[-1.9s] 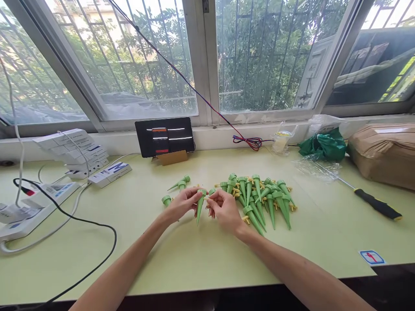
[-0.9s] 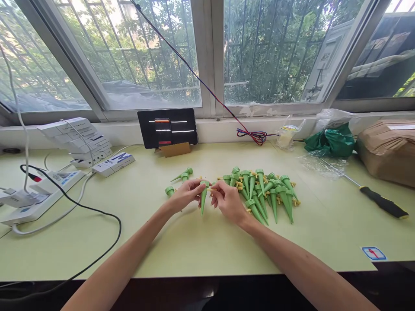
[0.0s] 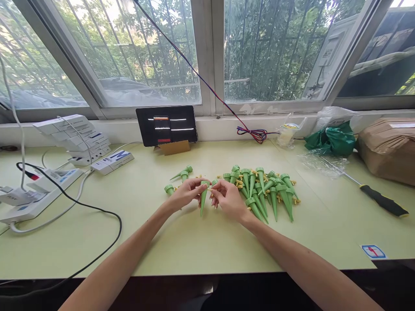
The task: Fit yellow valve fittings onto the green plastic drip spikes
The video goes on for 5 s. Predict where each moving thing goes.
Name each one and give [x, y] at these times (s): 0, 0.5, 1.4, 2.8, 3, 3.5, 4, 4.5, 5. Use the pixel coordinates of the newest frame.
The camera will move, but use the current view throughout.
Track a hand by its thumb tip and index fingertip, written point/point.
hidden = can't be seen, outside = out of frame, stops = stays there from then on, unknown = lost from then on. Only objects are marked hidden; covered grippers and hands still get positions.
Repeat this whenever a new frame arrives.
right hand: [209, 190]/[214, 192] [208, 189]/[214, 192] [207, 190]/[214, 193] [207, 191]/[213, 193] [206, 188]/[211, 194] [208, 187]/[212, 199] stops

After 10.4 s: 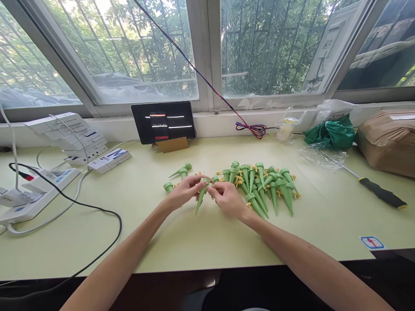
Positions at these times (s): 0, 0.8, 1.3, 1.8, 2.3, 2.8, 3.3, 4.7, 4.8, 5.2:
right hand: [207, 188]/[216, 199] [206, 189]/[215, 200] [207, 185]/[209, 193] [211, 183]/[215, 195] [212, 184]/[218, 196] stops

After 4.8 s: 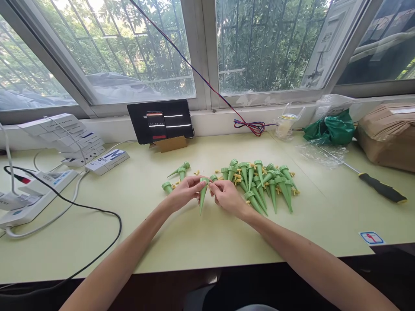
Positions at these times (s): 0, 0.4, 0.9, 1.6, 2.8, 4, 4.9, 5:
green plastic drip spike: [203, 194] [202, 195] [202, 195] [196, 196] [192, 194] [197, 197] [201, 206] [202, 205]
yellow valve fitting: [209, 185] [208, 187] [208, 187] [205, 191] [202, 191] hidden hidden hidden
left hand: [208, 183]/[213, 185] [208, 182]/[211, 188] [208, 182]/[213, 186] [206, 182]/[203, 193] [207, 185]/[208, 193] [206, 189]/[203, 191] [202, 192]/[203, 196] [203, 188]/[202, 193]
right hand: [209, 183]/[214, 196] [208, 186]/[215, 196] [208, 186]/[214, 196] [205, 187]/[215, 199] [206, 186]/[205, 199] [200, 194]/[211, 205] [201, 192]/[213, 203] [202, 190]/[213, 202]

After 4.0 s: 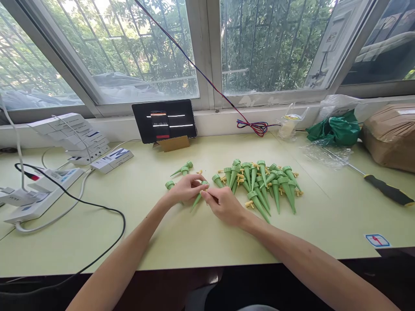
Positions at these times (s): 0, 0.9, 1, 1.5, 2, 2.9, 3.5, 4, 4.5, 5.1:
green plastic drip spike: [200, 196] [204, 205] [205, 204] [205, 204] [205, 204] [205, 204] [205, 204] [205, 204] [205, 204] [202, 207]
left hand: [209, 188]/[206, 190] [205, 192]/[206, 195] [206, 187]/[205, 192] [194, 169]/[191, 179] [197, 172]/[194, 179] [202, 173]/[200, 180] [204, 175]/[202, 182] [205, 179]/[202, 186] [206, 182]/[204, 188] [209, 192]/[206, 193]
right hand: [203, 193]/[214, 204] [204, 191]/[216, 203] [205, 189]/[216, 201] [218, 180]/[220, 188] [217, 182]/[219, 189] [214, 159]/[213, 162] [222, 169]/[217, 170] [220, 167]/[212, 169] [216, 190]/[209, 196] [210, 207]/[208, 215]

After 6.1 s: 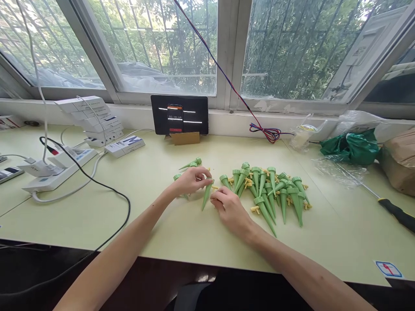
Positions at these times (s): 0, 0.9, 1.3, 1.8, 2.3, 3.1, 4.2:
right hand: [214, 199]/[210, 205] [222, 189]/[220, 189] [225, 186]/[224, 186] [224, 186]/[223, 186] [221, 187]/[222, 186] [219, 187]/[220, 189] [220, 186]/[220, 192]

